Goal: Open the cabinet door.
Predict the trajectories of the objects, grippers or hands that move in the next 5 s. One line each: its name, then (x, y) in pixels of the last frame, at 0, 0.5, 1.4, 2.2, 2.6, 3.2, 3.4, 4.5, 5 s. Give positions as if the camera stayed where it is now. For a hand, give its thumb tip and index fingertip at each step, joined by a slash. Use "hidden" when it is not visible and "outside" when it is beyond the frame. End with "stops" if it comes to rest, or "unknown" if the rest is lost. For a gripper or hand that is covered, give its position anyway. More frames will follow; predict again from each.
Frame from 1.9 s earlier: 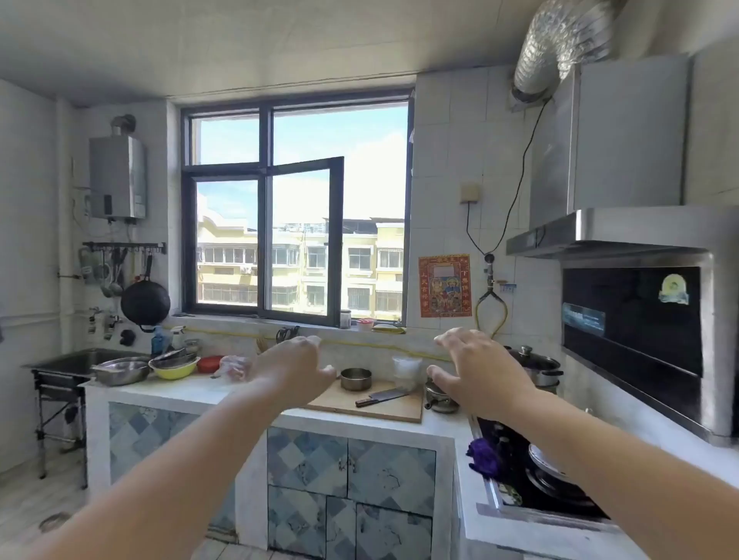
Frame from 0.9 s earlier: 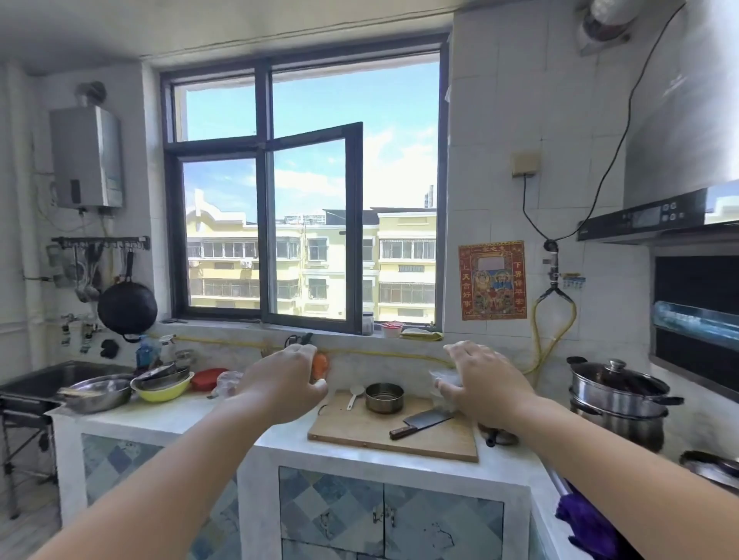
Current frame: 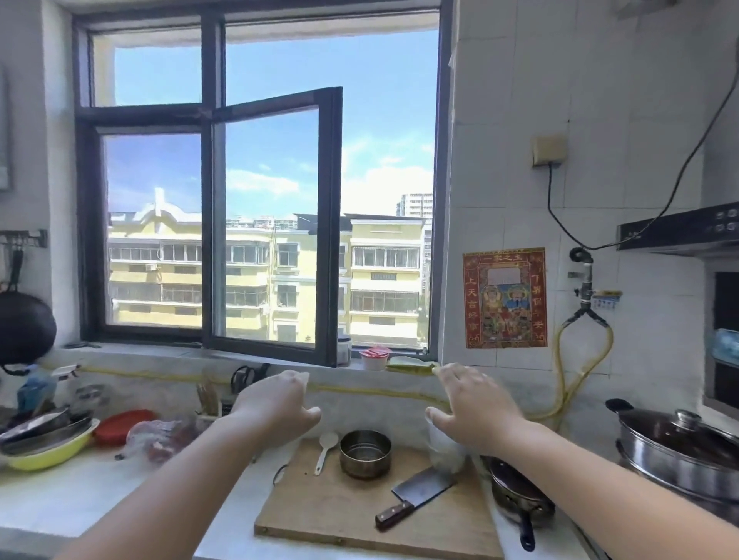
left hand: (319, 401)/(306, 369) (312, 380)/(307, 366) outside outside outside outside outside outside outside
right hand: (422, 405)/(431, 363) (380, 391)/(392, 371) outside outside outside outside outside outside outside

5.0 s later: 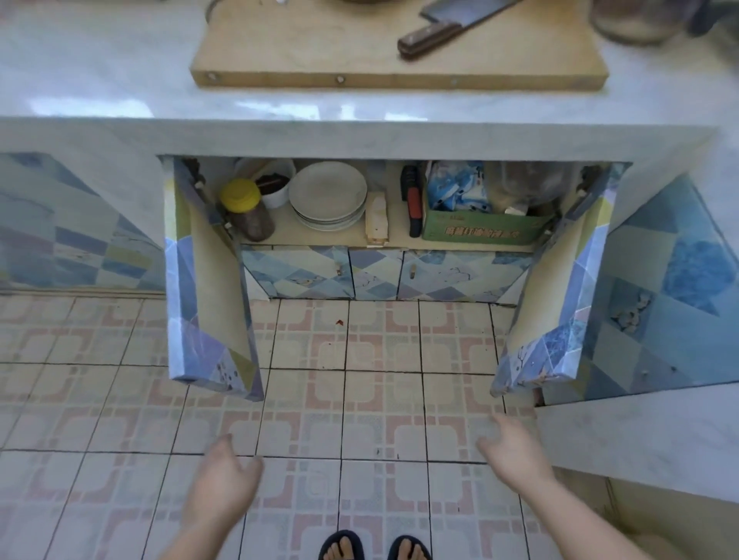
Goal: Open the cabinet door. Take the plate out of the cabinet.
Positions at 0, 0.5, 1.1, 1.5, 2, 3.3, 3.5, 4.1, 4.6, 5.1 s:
white ceramic plate: (327, 191) (327, 191) (327, 191) (327, 191) (327, 191) (326, 198) (325, 206) (319, 224) (274, 167) outside
left hand: (257, 456)/(227, 439) (289, 297)/(268, 284) (296, 223)/(276, 224) (308, 229)/(289, 228) (311, 214)/(297, 210) (306, 215)/(295, 197) (305, 225)/(294, 207) (292, 250)/(282, 223) (221, 242)/(208, 179) unknown
right hand: (479, 437)/(491, 420) (378, 293)/(397, 273) (360, 237)/(378, 226) (364, 230)/(377, 218) (357, 212)/(371, 201) (354, 209)/(354, 193) (354, 219)/(353, 200) (357, 242)/(359, 216) (359, 215)/(360, 144) (169, 22)/outside

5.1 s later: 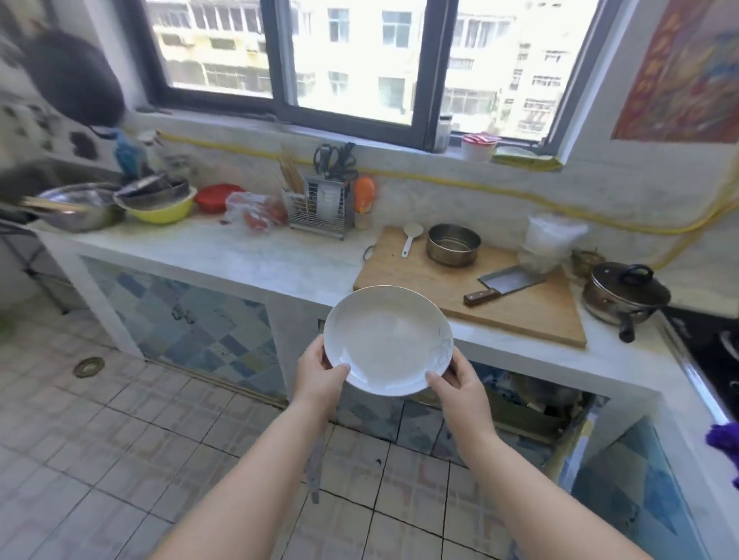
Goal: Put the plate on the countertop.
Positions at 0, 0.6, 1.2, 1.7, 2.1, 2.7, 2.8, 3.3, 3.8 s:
white ceramic plate: (388, 339) (185, 287) (100, 236) (169, 204) (229, 190) (265, 207) (267, 213) (277, 232) (280, 240)
left hand: (346, 371)/(350, 334) (127, 326)/(125, 288) (45, 257)/(44, 226) (130, 216)/(130, 192) (198, 198)/(200, 182) (239, 214)/(247, 201) (243, 219)/(250, 207) (256, 238)/(258, 219) (259, 246)/(261, 234)
right hand: (426, 373)/(437, 339) (222, 314)/(248, 279) (122, 259)/(149, 237) (188, 223)/(207, 209) (242, 204)/(257, 192) (272, 219)/(284, 208) (274, 223)/(286, 212) (283, 244)/(300, 238) (286, 248)/(302, 243)

